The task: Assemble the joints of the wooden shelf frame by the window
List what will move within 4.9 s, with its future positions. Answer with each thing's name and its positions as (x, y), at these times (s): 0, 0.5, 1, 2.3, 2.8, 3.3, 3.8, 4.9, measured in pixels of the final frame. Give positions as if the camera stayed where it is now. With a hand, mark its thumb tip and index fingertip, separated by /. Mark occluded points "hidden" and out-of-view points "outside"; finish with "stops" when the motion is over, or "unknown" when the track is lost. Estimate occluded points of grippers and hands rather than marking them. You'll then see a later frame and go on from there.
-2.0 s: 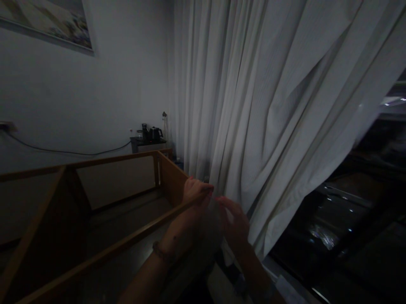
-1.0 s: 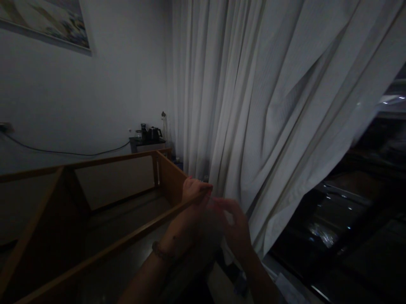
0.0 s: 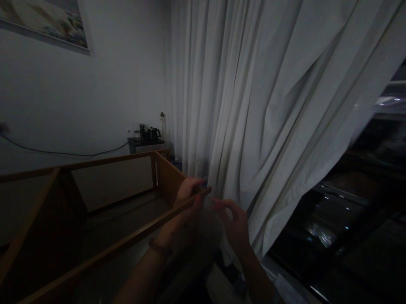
left hand: (201, 195)/(205, 185) (202, 193)/(202, 197) stops
right hand: (215, 204)/(212, 203) (219, 208)/(210, 204) (219, 201)/(213, 201) (218, 200)/(212, 194) (215, 206)/(213, 201) (215, 198)/(207, 218) (218, 206)/(210, 206) (221, 198)/(217, 191)

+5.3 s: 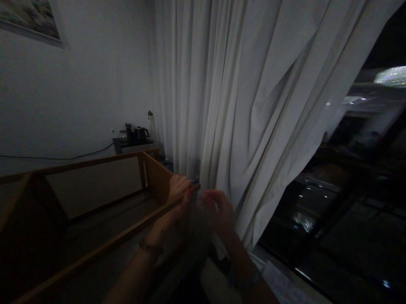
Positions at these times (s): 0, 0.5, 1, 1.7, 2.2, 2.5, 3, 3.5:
right hand: (207, 197)/(204, 193) (205, 198)/(206, 207) (205, 198)/(202, 194) (206, 194)/(208, 180) (210, 191)/(209, 179) (204, 201)/(202, 197) (206, 194)/(200, 214) (201, 209)/(198, 204)

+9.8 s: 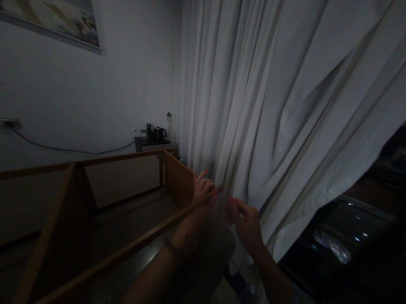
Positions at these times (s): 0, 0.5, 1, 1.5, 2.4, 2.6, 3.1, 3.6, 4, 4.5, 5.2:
right hand: (230, 198)/(223, 210) (229, 202)/(226, 199) (230, 212)/(222, 201) (225, 212)/(225, 209) (230, 203)/(228, 209) (230, 200)/(228, 220) (230, 200)/(225, 192) (228, 212)/(223, 204) (228, 209)/(221, 208) (231, 201)/(229, 198) (230, 199)/(231, 212)

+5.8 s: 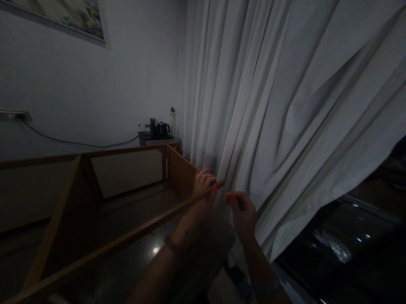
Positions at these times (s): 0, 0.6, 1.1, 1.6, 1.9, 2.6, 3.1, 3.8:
right hand: (230, 195)/(225, 195) (228, 207)/(225, 205) (232, 195)/(221, 201) (232, 203)/(225, 198) (231, 201)/(227, 197) (234, 195)/(227, 216) (231, 206)/(224, 203) (237, 190)/(229, 188)

